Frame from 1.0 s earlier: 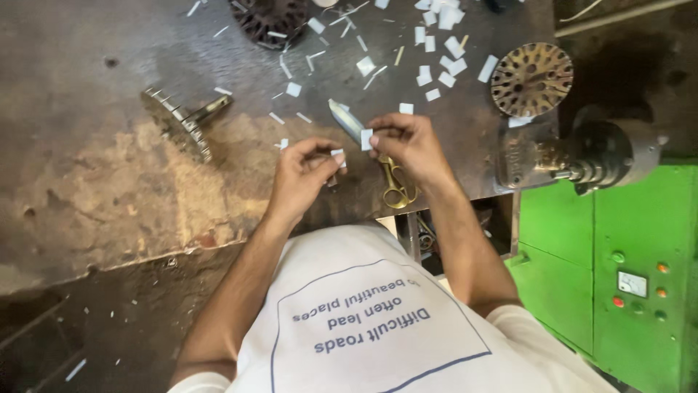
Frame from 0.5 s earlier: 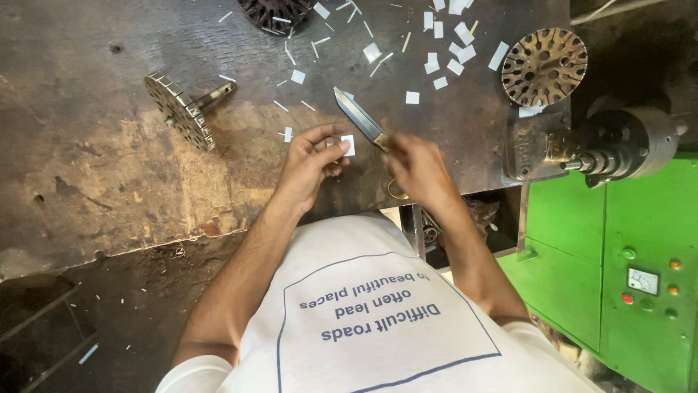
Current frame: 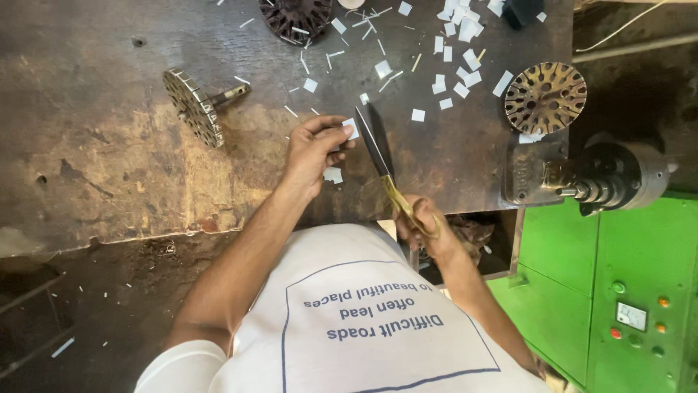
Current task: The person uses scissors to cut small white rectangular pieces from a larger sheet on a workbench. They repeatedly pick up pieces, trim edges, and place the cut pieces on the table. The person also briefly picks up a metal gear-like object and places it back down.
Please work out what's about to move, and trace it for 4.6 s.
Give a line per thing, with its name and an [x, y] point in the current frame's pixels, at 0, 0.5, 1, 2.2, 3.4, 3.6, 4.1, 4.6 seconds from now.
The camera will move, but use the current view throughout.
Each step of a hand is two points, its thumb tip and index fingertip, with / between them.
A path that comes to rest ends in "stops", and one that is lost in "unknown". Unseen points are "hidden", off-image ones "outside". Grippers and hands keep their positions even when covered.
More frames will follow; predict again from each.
brass-handled scissors: [386, 178] [367, 176] [395, 166] [371, 182] hidden hidden hidden [346, 84]
small white rectangular piece: [351, 129] [344, 126] [337, 131] [347, 131] [316, 172] [300, 173] [242, 190] [230, 182]
small white rectangular piece: [330, 136] [324, 132] hidden [315, 138] hidden hidden hidden hidden
left hand: [346, 131]/[345, 121] [345, 127]/[342, 121] [336, 132]/[330, 124] [346, 133]/[340, 127] [308, 174]/[303, 161] [302, 177]/[299, 167] [249, 234]/[224, 218] [214, 204]/[210, 196]
right hand: [410, 199]/[395, 214] [406, 202]/[377, 217] [402, 195]/[400, 209] [408, 208]/[382, 222] [341, 182]/[338, 164] [283, 185]/[275, 174] [215, 196]/[207, 194] [250, 172]/[245, 165]

